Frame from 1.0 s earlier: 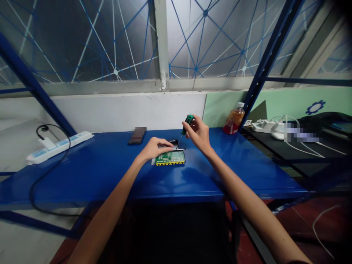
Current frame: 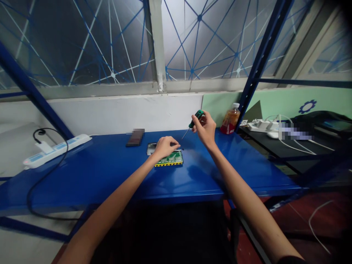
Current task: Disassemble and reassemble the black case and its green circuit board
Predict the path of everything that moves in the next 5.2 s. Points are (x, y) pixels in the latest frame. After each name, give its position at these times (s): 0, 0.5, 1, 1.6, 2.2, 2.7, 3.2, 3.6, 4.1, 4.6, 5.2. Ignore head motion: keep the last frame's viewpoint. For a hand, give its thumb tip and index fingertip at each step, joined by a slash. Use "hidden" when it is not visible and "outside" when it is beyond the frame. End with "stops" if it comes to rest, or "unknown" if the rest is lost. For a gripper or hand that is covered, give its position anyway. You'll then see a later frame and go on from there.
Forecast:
green and black screwdriver: (194, 122) (185, 127) (169, 136) stops
left hand: (180, 146)/(180, 146) (174, 145)/(175, 144) (169, 154)/(171, 153) stops
right hand: (194, 117)/(196, 114) (184, 122)/(186, 119) (165, 134)/(167, 128) (164, 137)/(164, 130) (164, 139)/(164, 131) (163, 142)/(164, 134) (162, 142)/(163, 135) stops

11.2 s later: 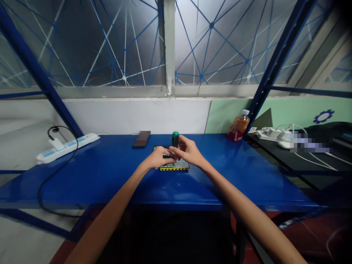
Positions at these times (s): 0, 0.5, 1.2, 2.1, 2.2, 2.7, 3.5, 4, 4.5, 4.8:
green and black screwdriver: (175, 142) (177, 142) (185, 136) (201, 130) (199, 129) (187, 137) stops
left hand: (175, 161)/(177, 160) (176, 160)/(178, 160) (180, 160)/(180, 158) (185, 150)/(189, 150) (179, 149)/(183, 149) (183, 153)/(187, 151) stops
right hand: (171, 149)/(172, 143) (172, 146)/(172, 141) (179, 138)/(180, 133) (194, 130)/(199, 132) (192, 131)/(195, 131) (180, 140)/(187, 141) stops

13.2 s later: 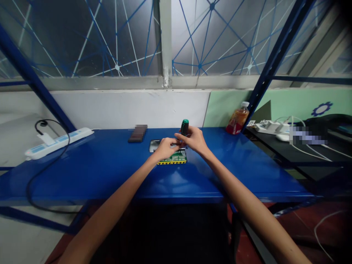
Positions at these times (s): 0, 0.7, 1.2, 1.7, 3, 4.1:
right hand: (177, 134)/(180, 134) (174, 135)/(181, 141) (175, 130)/(184, 138) (176, 137)/(181, 142) (175, 132)/(186, 139) (174, 131)/(186, 140)

